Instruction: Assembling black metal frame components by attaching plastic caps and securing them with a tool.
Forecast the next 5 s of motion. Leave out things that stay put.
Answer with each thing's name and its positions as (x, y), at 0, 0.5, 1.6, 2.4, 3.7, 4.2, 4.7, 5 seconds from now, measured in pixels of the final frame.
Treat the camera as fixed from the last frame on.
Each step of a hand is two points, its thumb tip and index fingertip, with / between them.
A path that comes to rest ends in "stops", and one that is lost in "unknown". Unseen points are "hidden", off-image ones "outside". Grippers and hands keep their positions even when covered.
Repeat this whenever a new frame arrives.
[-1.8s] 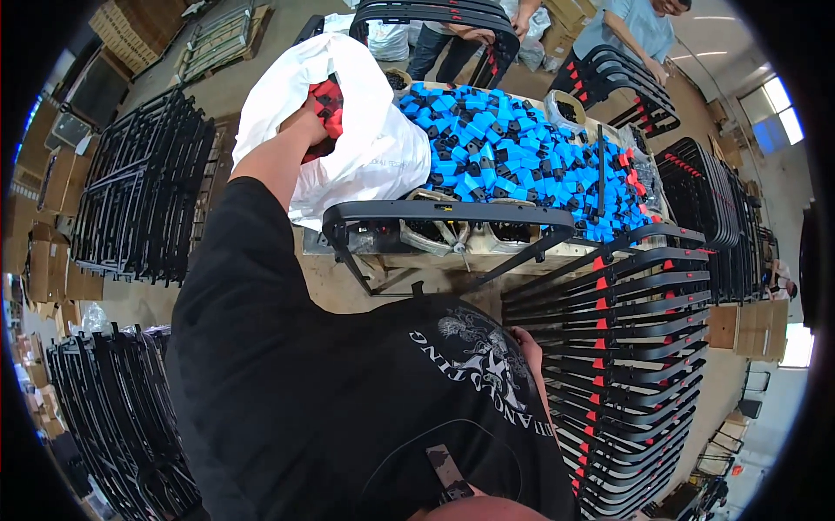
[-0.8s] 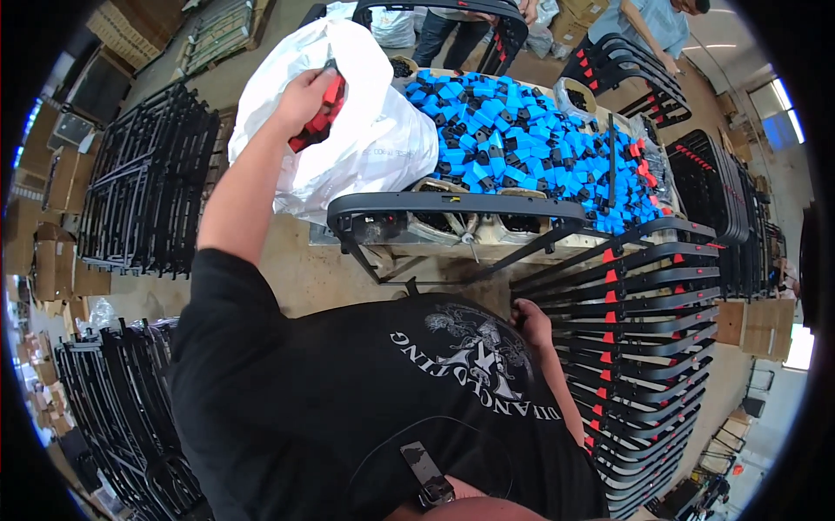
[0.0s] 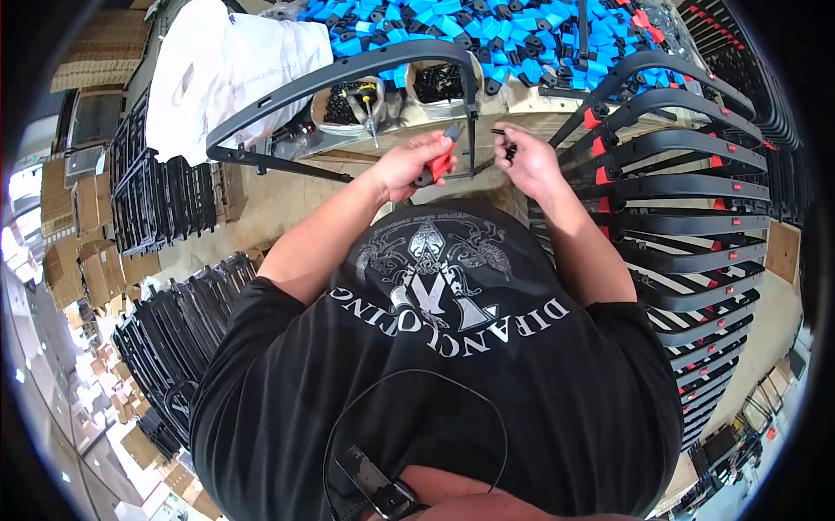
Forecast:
red and black plastic cap: (442, 155) (472, 154) (471, 138) (472, 138) (476, 128) stops
red and black plastic cap: (424, 175) hidden hidden hidden hidden (438, 138) (448, 147) (443, 141)
small black bolt: (498, 132) (490, 122) (479, 109) hidden hidden hidden hidden hidden
left hand: (446, 140)/(453, 149) (486, 154)/(483, 151) (478, 138)/(477, 134) (473, 141)/(475, 135) (483, 164)/(486, 152) (458, 121)/(456, 122) (461, 108)/(462, 124) (461, 115)/(462, 121)
right hand: (508, 132)/(497, 128) (499, 122)/(492, 120) (484, 107)/(486, 120) (479, 104)/(475, 125) (497, 106)/(464, 130) (477, 117)/(482, 115) stops

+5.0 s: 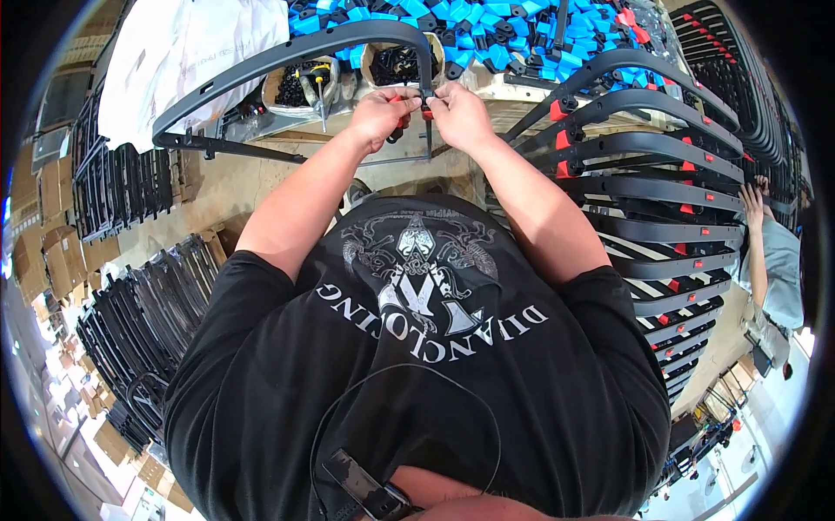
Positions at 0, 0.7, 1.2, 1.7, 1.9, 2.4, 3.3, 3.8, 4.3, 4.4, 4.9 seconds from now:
red and black plastic cap: (397, 125) (396, 131) (372, 138) (334, 151) (271, 155) (167, 201) (188, 197) (200, 173) (199, 165) stops
small black bolt: hidden hidden hidden hidden hidden hidden (216, 187) (218, 151) stops
left hand: (418, 98)/(418, 104) (412, 101)/(413, 110) (420, 97)/(417, 111) (391, 152)/(379, 131) (300, 173)/(286, 145) (222, 199)/(220, 180) (211, 182)/(213, 181) (210, 153)/(216, 154) stops
right hand: (431, 100)/(439, 99) (430, 102)/(438, 100) (431, 100)/(438, 99) (402, 97)/(365, 116) (348, 110)/(315, 124) (237, 150)/(218, 168) (227, 170)/(231, 177) (230, 177)/(243, 166) (225, 171)/(237, 159) stops

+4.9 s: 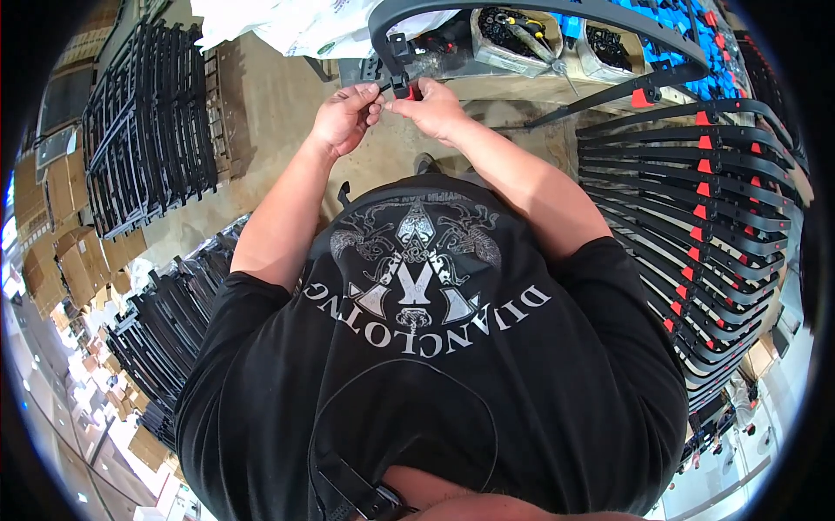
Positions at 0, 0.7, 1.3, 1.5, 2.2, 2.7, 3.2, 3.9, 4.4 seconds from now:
red and black plastic cap: (406, 90) (403, 108) (400, 88) stops
left hand: (373, 85)/(379, 92) (385, 78)/(389, 87) (393, 114)/(387, 92) (421, 123)/(423, 105) (412, 111)/(419, 98) (397, 88)/(389, 95) stops
right hand: (391, 108)/(405, 100) (394, 113)/(402, 107) (435, 77)/(420, 93) (454, 63)/(414, 90) (426, 101)/(420, 106) (415, 85)/(415, 81) (416, 84)/(415, 81) (413, 70)/(410, 92) (410, 67)/(410, 86)

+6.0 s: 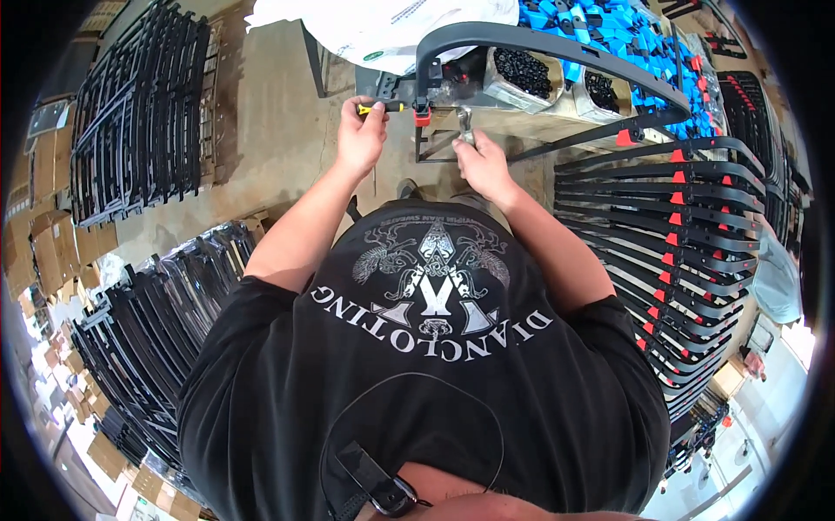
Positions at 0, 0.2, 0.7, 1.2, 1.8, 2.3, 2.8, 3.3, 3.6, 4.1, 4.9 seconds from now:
metal ratchet wrench: (466, 128) (463, 135) (437, 109) (437, 110) (433, 132) (429, 153) (423, 163) (427, 159) (429, 157) (433, 154) (434, 139)
left hand: (382, 106)/(374, 102) (386, 102)/(379, 102) (390, 105)/(383, 100) (400, 101)/(393, 105) (397, 102)/(390, 107) (397, 102)/(389, 107) (395, 105)/(387, 110) (400, 101)/(391, 107) (401, 102)/(391, 107) (397, 102)/(387, 108) (397, 107)/(382, 103)
right hand: (459, 146)/(461, 149) (455, 152)/(455, 155) (434, 135)/(443, 123) (426, 136)/(435, 135) (419, 141)/(427, 143) (414, 133)/(413, 144) (421, 124)/(423, 133) (430, 132)/(438, 134) (421, 144)/(427, 143) (417, 146)/(420, 158) (414, 161)/(426, 142)

